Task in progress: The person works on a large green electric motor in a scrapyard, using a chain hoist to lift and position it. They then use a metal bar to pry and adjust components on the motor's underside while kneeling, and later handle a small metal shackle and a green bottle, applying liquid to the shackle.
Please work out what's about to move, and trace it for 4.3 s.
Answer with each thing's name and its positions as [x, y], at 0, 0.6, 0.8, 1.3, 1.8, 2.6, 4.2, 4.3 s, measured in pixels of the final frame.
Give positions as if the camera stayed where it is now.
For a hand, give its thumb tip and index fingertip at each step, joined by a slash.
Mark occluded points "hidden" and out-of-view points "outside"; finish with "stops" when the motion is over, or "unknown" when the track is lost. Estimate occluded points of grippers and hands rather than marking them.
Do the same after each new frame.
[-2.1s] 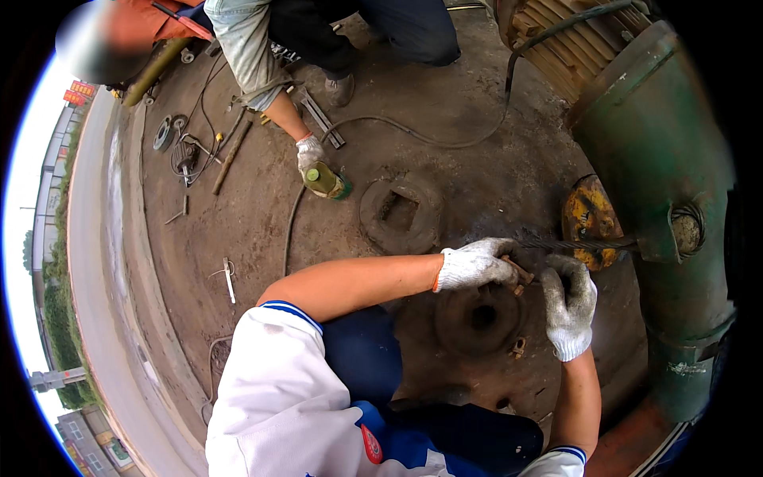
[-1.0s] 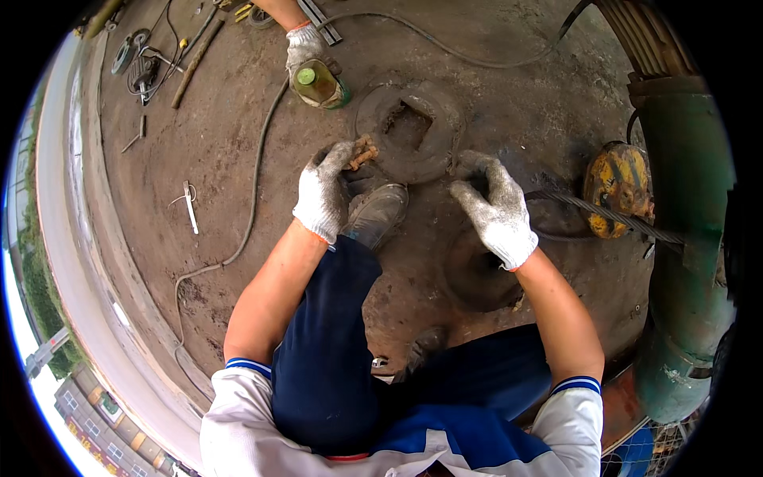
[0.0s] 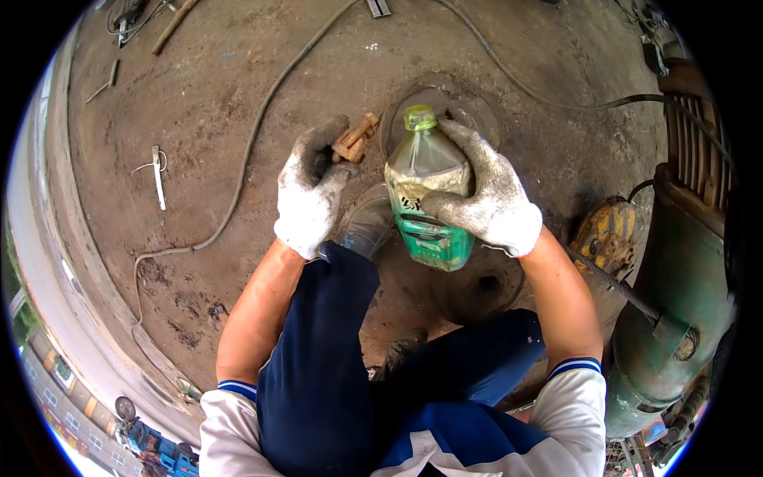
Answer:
green-labelled plastic bottle: [429, 194] [521, 267] [523, 273] [515, 274] [501, 277] [521, 287] [551, 338] [546, 338]
small rusty cable clamp: [355, 138] [430, 185] [437, 194] [452, 204] [455, 207] [444, 193] [479, 242] [486, 245]
left hand: [351, 167]/[339, 127] [416, 203]/[437, 176] [423, 204]/[451, 182] [431, 213]/[460, 193] [433, 216]/[461, 197] [453, 203]/[450, 184] [520, 283]/[521, 266] [525, 289]/[526, 271]
right hand: [428, 200]/[442, 125] [479, 260]/[482, 209] [490, 260]/[483, 217] [505, 265]/[495, 224] [503, 265]/[493, 224] [499, 278]/[500, 230] [542, 335]/[558, 341] [537, 338]/[553, 345]

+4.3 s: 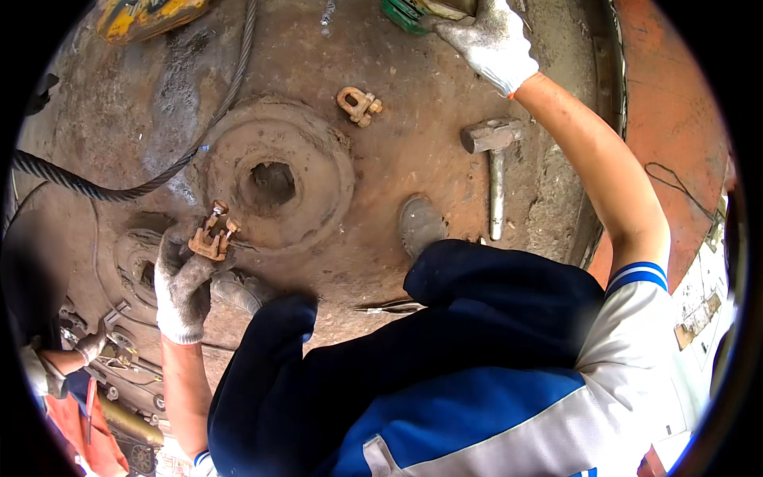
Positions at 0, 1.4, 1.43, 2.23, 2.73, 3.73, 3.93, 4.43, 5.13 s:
green-labelled plastic bottle: [423, 11] [448, 2] stops
small rusty cable clamp: [213, 234] [186, 224] [182, 228] [160, 268] stops
larger rusty U-bolt cable clamp: [359, 105] [206, 267] [200, 272] [145, 311] [133, 291] [151, 278] [155, 259] [204, 223] [60, 239]
left hand: [201, 261]/[195, 220] [175, 286]/[153, 276] [171, 291]/[149, 282] [150, 326]/[140, 285] [138, 303]/[129, 265] [130, 319]/[144, 258] [132, 314]/[157, 228] [259, 292]/[241, 173] [111, 280]/[51, 197]
right hand: [440, 21]/outside [194, 240]/[210, 241] [190, 248]/[205, 248] [124, 304]/[143, 305] [142, 287]/[113, 270] [218, 252]/[239, 190] [288, 265]/[270, 143] [275, 267]/[258, 216] [73, 274]/[88, 243]

